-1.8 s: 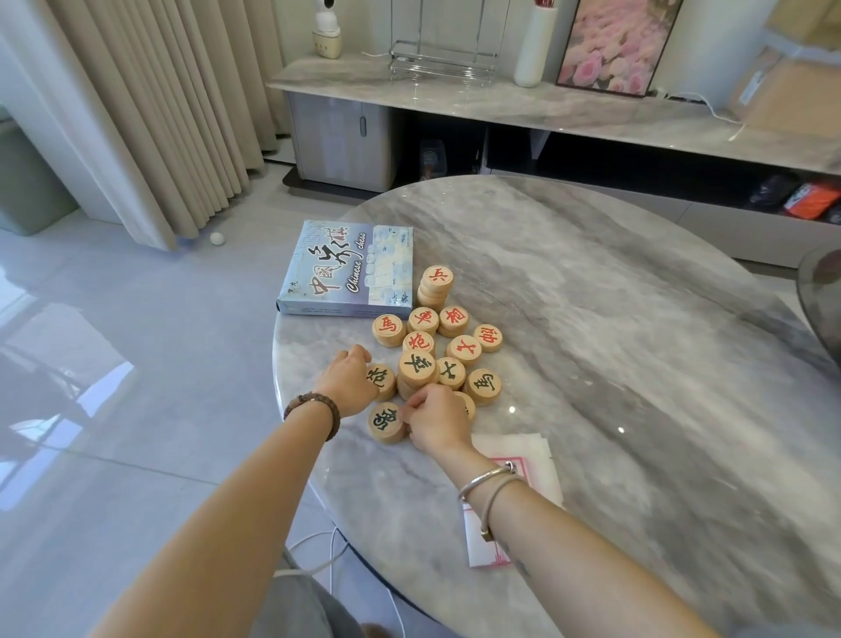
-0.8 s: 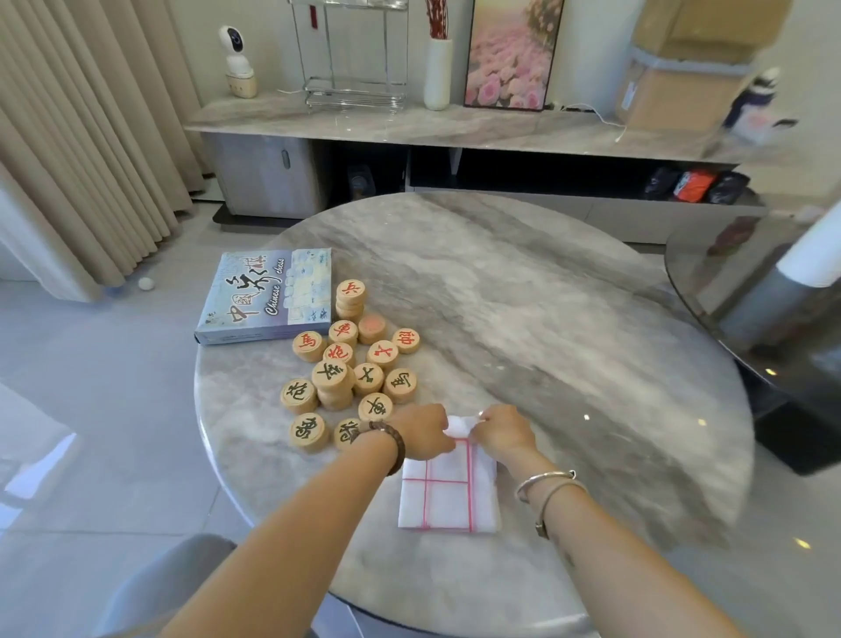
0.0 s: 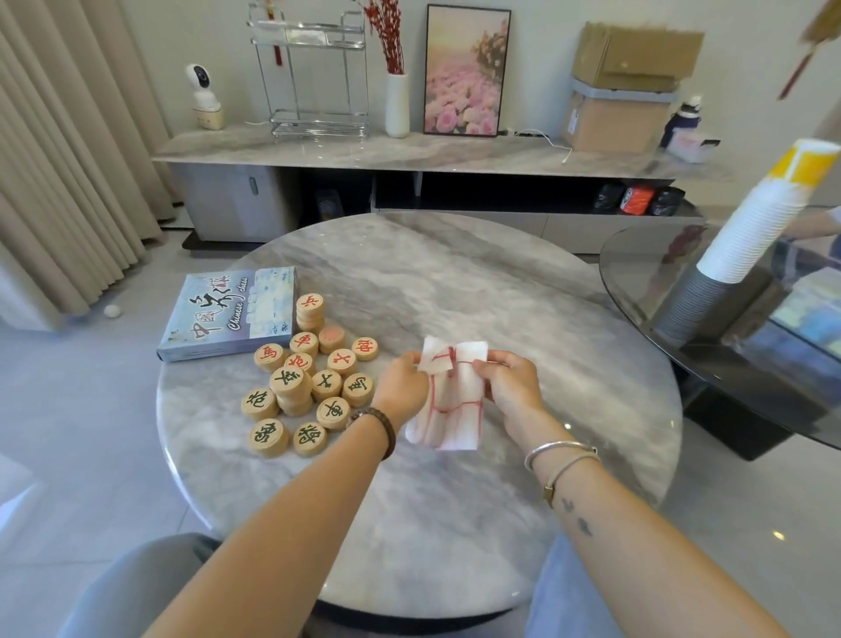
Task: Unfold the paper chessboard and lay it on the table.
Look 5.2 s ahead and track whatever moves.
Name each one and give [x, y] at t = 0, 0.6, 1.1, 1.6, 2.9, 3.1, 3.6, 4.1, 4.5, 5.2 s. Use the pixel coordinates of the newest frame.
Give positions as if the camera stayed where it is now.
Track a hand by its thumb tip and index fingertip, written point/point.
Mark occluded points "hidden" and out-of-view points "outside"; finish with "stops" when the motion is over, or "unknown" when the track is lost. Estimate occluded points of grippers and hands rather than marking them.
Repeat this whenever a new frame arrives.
white paper chessboard with red grid: [449, 395] [458, 380] [453, 351] [460, 413] [510, 394] [515, 392] [511, 407] [507, 402] [501, 369] [523, 376]
left hand: [417, 369]/[425, 360] [398, 349]/[403, 363] [374, 338]/[380, 349] [425, 430]/[415, 414] [421, 407]/[411, 395] [437, 400]/[425, 387] [433, 355]/[433, 335] [430, 342]/[439, 328] [437, 315]/[443, 309] [442, 353]/[450, 345]
right hand: [471, 368]/[471, 356] [531, 356]/[523, 353] [540, 365]/[548, 353] [494, 419]/[503, 416] [657, 405]/[664, 420] [617, 367]/[629, 365] [512, 348]/[509, 325] [513, 343]/[506, 313] [511, 302]/[513, 291] [574, 362]/[572, 328]

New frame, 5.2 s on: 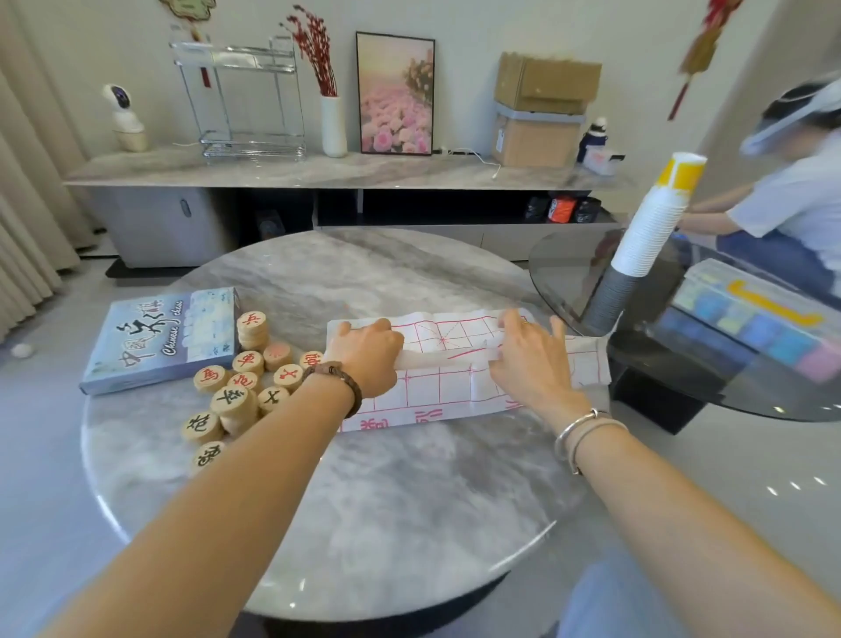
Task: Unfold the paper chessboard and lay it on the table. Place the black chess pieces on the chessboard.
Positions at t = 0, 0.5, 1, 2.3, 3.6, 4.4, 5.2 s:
white paper chessboard with red grid: [460, 368] [459, 395] [474, 421] [449, 399] [447, 379] [438, 378] [438, 378]
wooden black horse piece: [306, 399] [306, 399] [306, 399] [306, 399] hidden hidden [331, 376]
left hand: [385, 355]/[393, 347] [404, 449]/[411, 429] [437, 536]/[420, 506] [396, 390]/[379, 372] [345, 388]/[337, 359] [314, 393]/[313, 362] [332, 384]/[328, 352]
right hand: [506, 352]/[502, 322] [487, 455]/[465, 426] [451, 464]/[466, 444] [425, 391]/[445, 365] [387, 384]/[395, 355] [334, 418]/[336, 390] [332, 413]/[331, 379]

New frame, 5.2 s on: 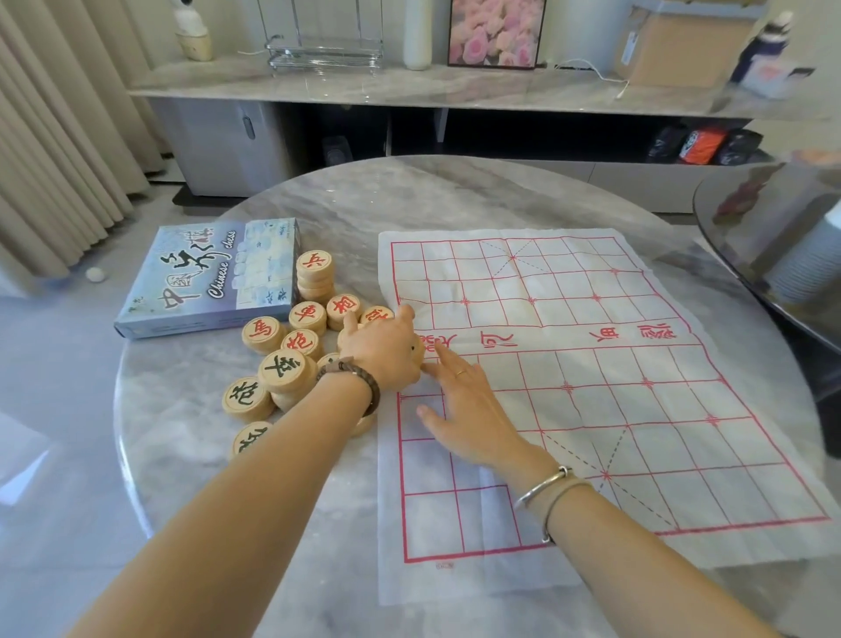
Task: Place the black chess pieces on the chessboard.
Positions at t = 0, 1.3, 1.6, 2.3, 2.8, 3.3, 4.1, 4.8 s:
wooden black horse piece: [414, 349] [458, 343] [449, 349] [466, 369] [458, 515] [451, 506] [703, 486] [769, 511]
wooden black horse piece: hidden [459, 357] [450, 365] [466, 392] [464, 547] [456, 545] stops
wooden red general piece: [377, 317] hidden hidden [437, 342] [442, 431] [430, 437] [615, 463] [622, 478]
left hand: [414, 358]/[408, 313] [388, 309]/[380, 279] [419, 318]/[402, 296] [447, 344]/[435, 316] [446, 436]/[438, 395] [438, 448]/[425, 395] [631, 476]/[616, 409] [643, 488]/[625, 434]
right hand: [412, 399]/[412, 351] [464, 320]/[459, 322] [454, 332]/[447, 332] [477, 359]/[464, 366] [458, 495]/[443, 492] [459, 486]/[445, 476] [682, 486]/[703, 450] [760, 496]/[755, 480]

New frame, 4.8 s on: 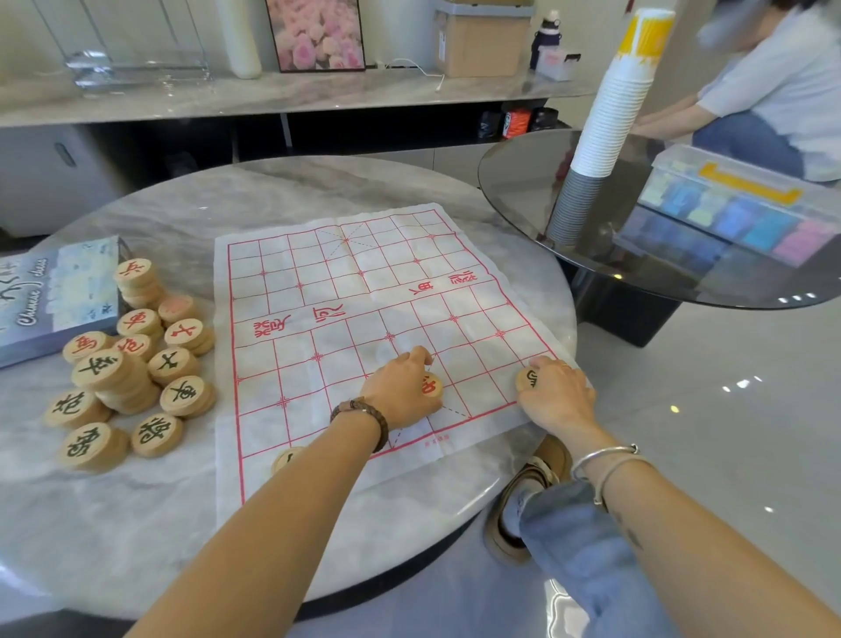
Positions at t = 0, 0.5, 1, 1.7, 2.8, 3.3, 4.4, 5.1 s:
wooden black horse piece: [531, 379] [448, 373] [317, 447] [292, 464] [294, 255] [257, 234] [402, 211] [413, 212]
wooden black horse piece: [288, 459] [288, 459] [288, 459] [293, 481] [294, 266] [258, 244] [256, 237] [256, 237]
wooden red general piece: [430, 385] hidden hidden [295, 395] hidden hidden hidden hidden
left hand: [441, 387]/[431, 353] [403, 386]/[393, 346] [292, 379]/[282, 347] [297, 399]/[291, 372] [274, 280]/[263, 263] [280, 283]/[262, 265] [282, 285]/[264, 263] [291, 278]/[262, 236]
right hand: [524, 370]/[527, 362] [431, 374]/[431, 353] [320, 464]/[307, 424] [290, 486]/[282, 428] [282, 267]/[304, 262] [252, 243]/[268, 227] [403, 222]/[414, 209] [350, 217]/[357, 211]

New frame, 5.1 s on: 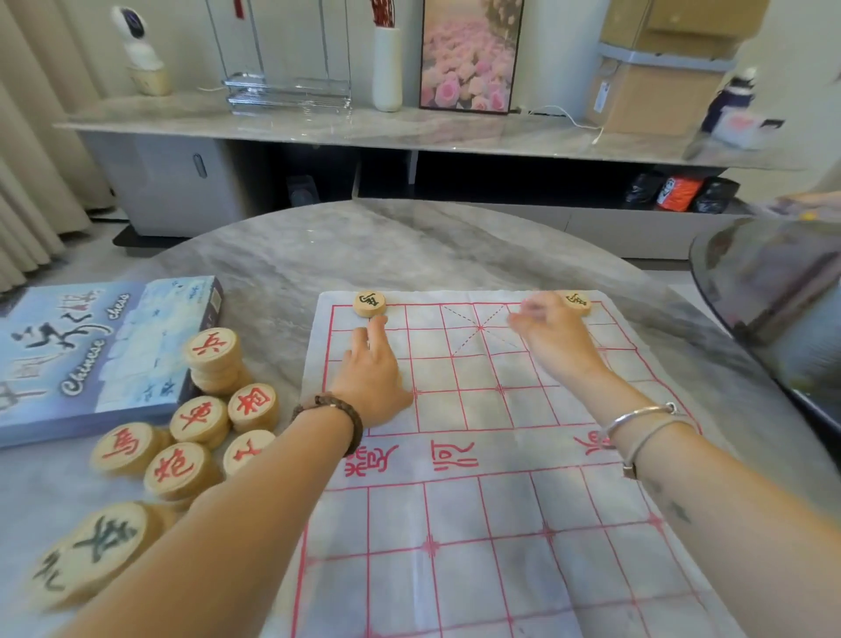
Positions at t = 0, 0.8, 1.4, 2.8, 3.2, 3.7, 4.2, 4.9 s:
wooden red general piece: hidden [555, 615] outside hidden hidden outside stops
wooden black chariot piece: [226, 588] [226, 588] [226, 588] [231, 573] [285, 554] [404, 394] [347, 297] [452, 280]
wooden black chariot piece: [229, 613] [229, 613] [229, 613] [235, 600] [286, 582] [401, 421] [345, 316] [339, 306]
left hand: [409, 384]/[382, 314] outside/[539, 604] outside/[538, 629] [177, 490]/[177, 425] [176, 496]/[192, 433] [338, 405]/[350, 365] [354, 356]/[356, 345] [349, 362]/[348, 347]
right hand: [506, 311]/[513, 300] outside/[537, 619] outside [215, 619]/[252, 519] [259, 593]/[300, 534] [378, 415]/[407, 393] [327, 315]/[354, 294] [430, 291]/[453, 275]

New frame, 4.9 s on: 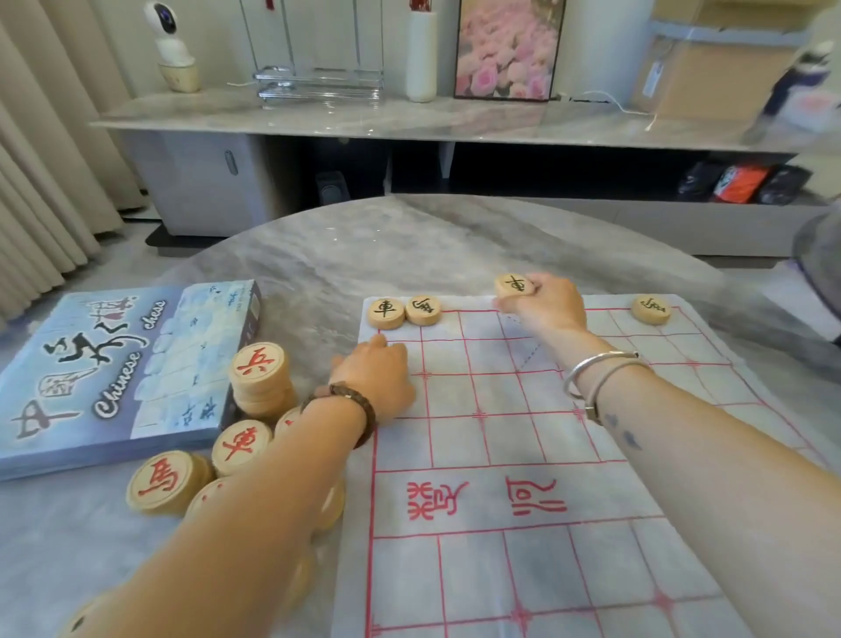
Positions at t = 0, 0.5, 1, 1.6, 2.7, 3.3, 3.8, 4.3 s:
wooden black chariot piece: [514, 284] [708, 315] [683, 309] [695, 317] stops
stack of black advisor pieces: [279, 558] [279, 558] [279, 558] [279, 558] [274, 581] [272, 588] [270, 603] outside
left hand: [402, 378]/[398, 360] [588, 368]/[575, 330] [608, 380]/[610, 346] [428, 368]/[449, 325] [154, 617]/[105, 512] outside outside outside
right hand: [489, 297]/[513, 279] [702, 316]/[714, 298] [691, 308]/[704, 298] [454, 432]/[436, 398] [281, 603]/[260, 530] [264, 606]/[269, 537] outside/[272, 552] outside/[289, 631]

